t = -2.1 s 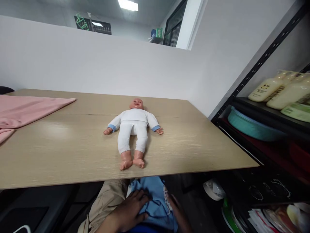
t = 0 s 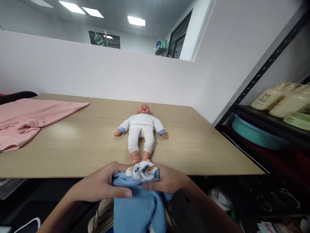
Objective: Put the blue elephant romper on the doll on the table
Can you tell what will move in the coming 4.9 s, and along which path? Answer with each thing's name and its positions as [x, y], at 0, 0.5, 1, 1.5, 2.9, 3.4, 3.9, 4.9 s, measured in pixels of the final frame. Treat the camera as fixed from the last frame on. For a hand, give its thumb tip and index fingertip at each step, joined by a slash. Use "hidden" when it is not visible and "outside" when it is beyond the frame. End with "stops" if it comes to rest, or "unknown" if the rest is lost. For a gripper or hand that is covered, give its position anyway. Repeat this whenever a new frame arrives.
blue elephant romper: [139, 199] [137, 191] [137, 184] [138, 171] [142, 154] [143, 155] [148, 157] [150, 153]
left hand: [133, 188]/[140, 171] [124, 188]/[132, 187] [128, 166]/[131, 180] [128, 162]/[127, 158] [129, 146]/[127, 143] [136, 141]/[139, 130] [148, 152]/[150, 147] [148, 147]/[151, 149]
right hand: [142, 196]/[133, 179] [138, 178]/[130, 171] [139, 167]/[136, 166] [140, 162]/[139, 154] [138, 153]/[139, 141] [150, 153]/[148, 151] [154, 159]/[149, 148] [158, 162]/[154, 162]

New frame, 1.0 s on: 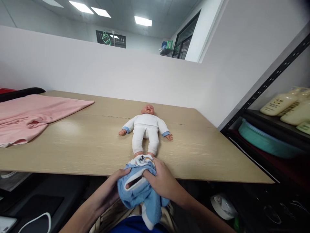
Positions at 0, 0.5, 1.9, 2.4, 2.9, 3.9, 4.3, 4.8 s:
blue elephant romper: [141, 186] [142, 172] [147, 156] [147, 157] [153, 159] [155, 154] [155, 152] [159, 158]
left hand: [133, 167]/[135, 181] [132, 162]/[131, 159] [133, 146]/[131, 143] [141, 142]/[144, 131] [153, 153]/[155, 149] [153, 149]/[155, 150] [151, 148]/[153, 150] [158, 156]/[153, 153]
right hand: [143, 169]/[140, 167] [144, 164]/[142, 155] [142, 154]/[143, 142] [155, 155]/[152, 152] [159, 161]/[154, 149] [163, 165]/[158, 164] [161, 157]/[156, 156] [167, 159]/[168, 158]

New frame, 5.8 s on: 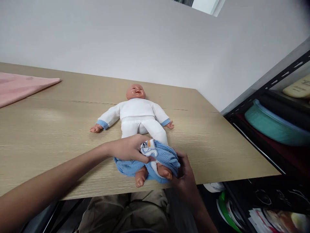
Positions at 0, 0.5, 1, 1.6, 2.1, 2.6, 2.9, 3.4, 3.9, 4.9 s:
blue elephant romper: [153, 161] [148, 154] [152, 146] [144, 149] [142, 144] [137, 137] [137, 138] [138, 138] [138, 127] [142, 132]
left hand: [152, 161]/[153, 156] [156, 153]/[151, 149] [159, 143]/[149, 135] [130, 148]/[124, 147] [124, 127]/[122, 133] [126, 114]/[124, 118] [124, 119]/[123, 124] [123, 115]/[123, 120] [129, 106]/[128, 112] [123, 109]/[123, 115]
right hand: [162, 170]/[169, 153] [164, 158]/[163, 150] [166, 139]/[163, 141] [159, 132]/[161, 134] [156, 125]/[157, 131] [149, 116]/[152, 119] [151, 121]/[153, 126] [157, 121]/[156, 124] [151, 107]/[152, 110] [159, 113]/[159, 116]

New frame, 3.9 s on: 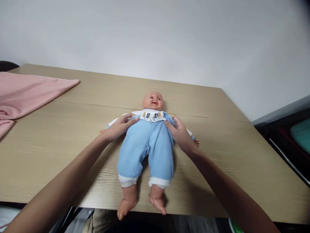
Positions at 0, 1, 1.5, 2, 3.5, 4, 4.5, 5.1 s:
baby doll in white outfit: [150, 131] [150, 131] [150, 131] [152, 128] [150, 124] [150, 123] [151, 126] [151, 126]
left hand: [140, 119]/[138, 123] [133, 121]/[133, 126] [130, 119]/[130, 121] [130, 120]/[132, 122] unknown
right hand: [164, 121]/[164, 123] [173, 126]/[172, 129] [149, 108]/[144, 107] [126, 115]/[120, 112] [142, 106]/[144, 109] [142, 106]/[147, 108] [150, 114]/[151, 114] [172, 121]/[172, 115]

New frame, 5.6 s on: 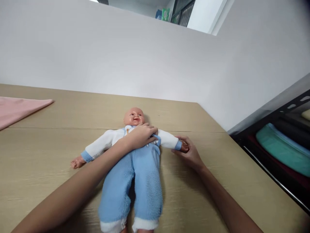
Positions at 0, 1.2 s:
left hand: [157, 139]/[156, 136] [159, 129]/[155, 127]
right hand: [171, 149]/[174, 138] [148, 152]/[151, 138]

